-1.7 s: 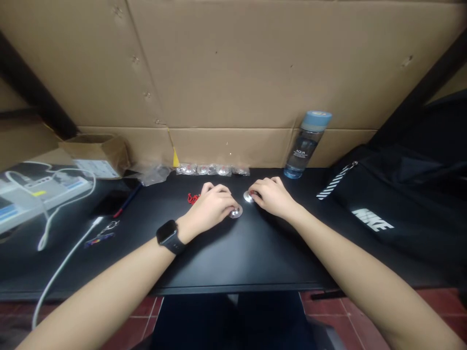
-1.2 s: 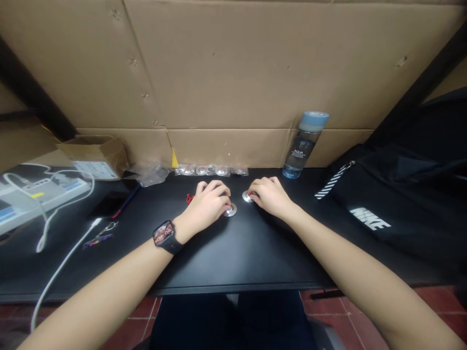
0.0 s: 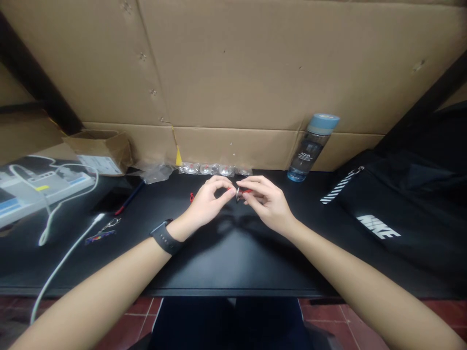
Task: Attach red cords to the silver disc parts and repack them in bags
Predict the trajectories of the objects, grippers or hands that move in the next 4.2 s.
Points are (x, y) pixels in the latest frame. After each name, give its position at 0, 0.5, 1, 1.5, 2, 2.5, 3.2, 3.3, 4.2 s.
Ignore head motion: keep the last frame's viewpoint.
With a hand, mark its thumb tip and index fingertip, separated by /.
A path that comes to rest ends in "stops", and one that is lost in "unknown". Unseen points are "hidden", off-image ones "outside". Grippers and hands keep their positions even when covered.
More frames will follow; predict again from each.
silver disc with red cord: (237, 193) (238, 194) (249, 185) (251, 184) (250, 183) (263, 174) (256, 185) (256, 192) (258, 191)
silver disc with red cord: (239, 193) (239, 194) (251, 185) (252, 184) (252, 183) (264, 174) (258, 186) (258, 192) (261, 191)
small clear plastic bag: hidden hidden hidden (155, 168) (147, 159) (238, 192) (252, 209) (249, 209) (244, 209)
left hand: (236, 190)/(235, 195) (236, 193)/(234, 196) (139, 156)/(144, 152) (150, 181)/(158, 174) (138, 164)/(142, 154) (231, 206)/(241, 207) (242, 222)/(252, 216) (240, 222)/(249, 216) (235, 220)/(243, 210)
right hand: (245, 196)/(237, 184) (239, 205)/(237, 187) (249, 192)/(246, 181) (250, 190)/(247, 180) (250, 190)/(247, 180) (261, 180)/(259, 170) (258, 196)/(253, 175) (259, 203)/(251, 186) (261, 200)/(256, 190)

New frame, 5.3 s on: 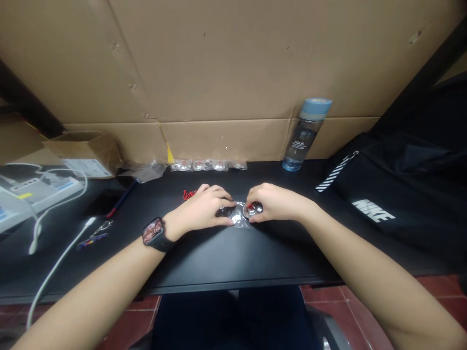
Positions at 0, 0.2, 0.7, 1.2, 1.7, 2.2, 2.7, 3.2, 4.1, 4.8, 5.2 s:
silver disc with red cord: (250, 210) (249, 211) (248, 213) (242, 213) (237, 213) (231, 210) (227, 206) (222, 201) (226, 195) stops
silver disc with red cord: (252, 209) (251, 210) (250, 212) (243, 213) (238, 213) (233, 209) (228, 206) (224, 201) (228, 195) (231, 194) (228, 196)
small clear plastic bag: (238, 216) (238, 215) (237, 215) (238, 214) (236, 213) (232, 210) (232, 210) (229, 206) (228, 205) (231, 193) (228, 194)
left hand: (234, 224)/(236, 208) (234, 223)/(236, 207) (235, 224)/(235, 207) (234, 223)/(235, 208) (234, 223)/(237, 207) (233, 221)/(236, 208) (234, 219)/(238, 203) (228, 216)/(231, 192) (222, 203)/(222, 201) (223, 201)/(222, 204) (219, 195)/(214, 194)
right hand: (252, 220)/(248, 214) (251, 221)/(247, 214) (250, 221)/(248, 216) (249, 222)/(238, 210) (246, 215)/(238, 200) (239, 215)/(236, 198) (233, 212)/(233, 196) (227, 203)/(231, 195) (240, 210)/(238, 202) (244, 196)/(245, 199) (239, 192)/(239, 188)

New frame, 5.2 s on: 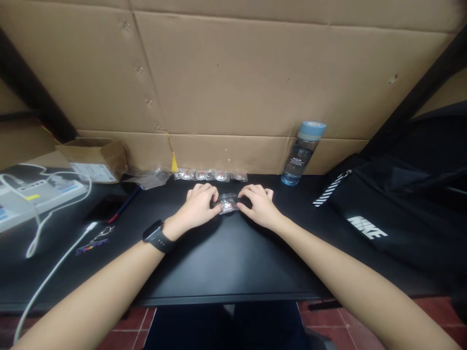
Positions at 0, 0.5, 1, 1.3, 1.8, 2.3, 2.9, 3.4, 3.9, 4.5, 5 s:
silver disc with red cord: (228, 206) (225, 207) (226, 209) (229, 212) (229, 215) (226, 214) (232, 190) (236, 174) (240, 174) stops
silver disc with red cord: (228, 206) (226, 207) (227, 209) (230, 212) (229, 215) (227, 214) (233, 190) (237, 174) (241, 174) stops
small clear plastic bag: (228, 204) (225, 206) (226, 209) (229, 212) (229, 215) (225, 215) (227, 208) (236, 174) (240, 174) stops
left hand: (220, 205)/(216, 204) (218, 204)/(221, 200) (217, 209)/(223, 191) (222, 215)/(228, 196) (222, 214)/(225, 213) (208, 190)/(212, 193) (183, 171)/(189, 173) (203, 207)/(207, 197) (200, 206)/(207, 200) (210, 213)/(217, 211) (200, 202)/(204, 201)
right hand: (239, 203)/(239, 199) (235, 203)/(231, 201) (234, 203)/(231, 202) (235, 202)/(232, 204) (237, 211)/(225, 214) (226, 229)/(217, 217) (237, 208)/(229, 208) (241, 174)/(236, 172) (245, 175)/(236, 167) (267, 210)/(261, 203) (266, 209)/(261, 201)

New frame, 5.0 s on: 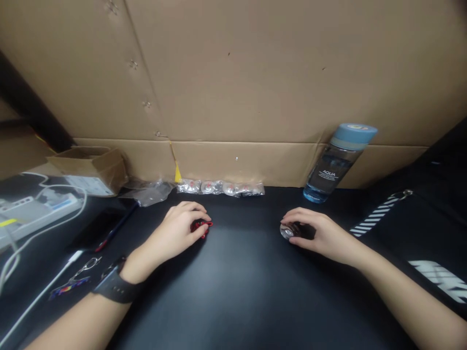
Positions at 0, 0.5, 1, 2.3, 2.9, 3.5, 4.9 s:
silver disc: (288, 231) (285, 227) (280, 235) (267, 239) (264, 244) (259, 249) (256, 252)
red cord: (204, 226) (206, 225) (214, 226) (218, 216) (238, 239) (253, 251) (251, 249)
left hand: (206, 225)/(210, 222) (209, 226)/(210, 223) (209, 221)/(210, 226) (214, 214)/(216, 218) (242, 242)/(245, 242) (251, 253)/(255, 250) (254, 250)/(255, 251)
right hand: (290, 239)/(282, 226) (288, 235)/(277, 220) (282, 244)/(273, 228) (270, 253)/(261, 228) (266, 265)/(268, 237) (260, 270)/(260, 240) (255, 274)/(257, 245)

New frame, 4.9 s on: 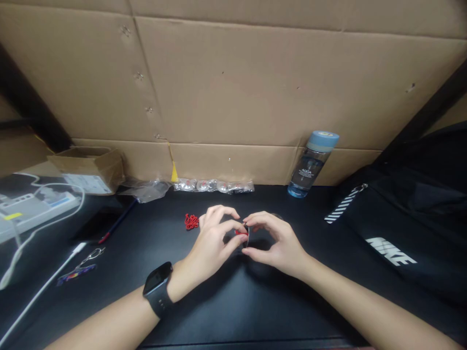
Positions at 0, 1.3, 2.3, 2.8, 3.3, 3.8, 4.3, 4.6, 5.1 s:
left hand: (244, 234)/(246, 235) (241, 235)/(242, 244) (240, 229)/(241, 237) (241, 232)/(244, 239) (242, 231)/(241, 245) (244, 231)/(243, 244) (242, 237)/(242, 244) (242, 236)/(244, 240) (244, 237)/(245, 237)
right hand: (245, 251)/(247, 228) (244, 252)/(238, 233) (244, 246)/(242, 226) (242, 251)/(247, 223) (239, 254)/(243, 227) (239, 253)/(242, 229) (241, 258)/(246, 228) (244, 260)/(247, 230) (248, 244)/(249, 220)

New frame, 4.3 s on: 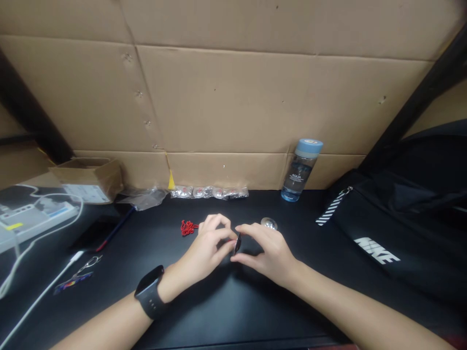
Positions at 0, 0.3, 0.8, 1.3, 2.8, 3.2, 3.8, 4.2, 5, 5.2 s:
silver disc: (237, 243) (238, 243) (240, 240) (242, 235) stops
red cord: (234, 243) (235, 242) (235, 239) (235, 233) (231, 235) (232, 235) (232, 235) (233, 235) hidden hidden
left hand: (235, 240)/(235, 247) (234, 239)/(237, 243) (236, 241)/(237, 240) (232, 234)/(235, 234) (233, 236)/(235, 240) stops
right hand: (233, 260)/(237, 231) (235, 261)/(238, 233) (239, 246)/(240, 223) (243, 241)/(244, 219) (236, 257)/(241, 222) (235, 256)/(239, 225) (235, 251)/(242, 222) stops

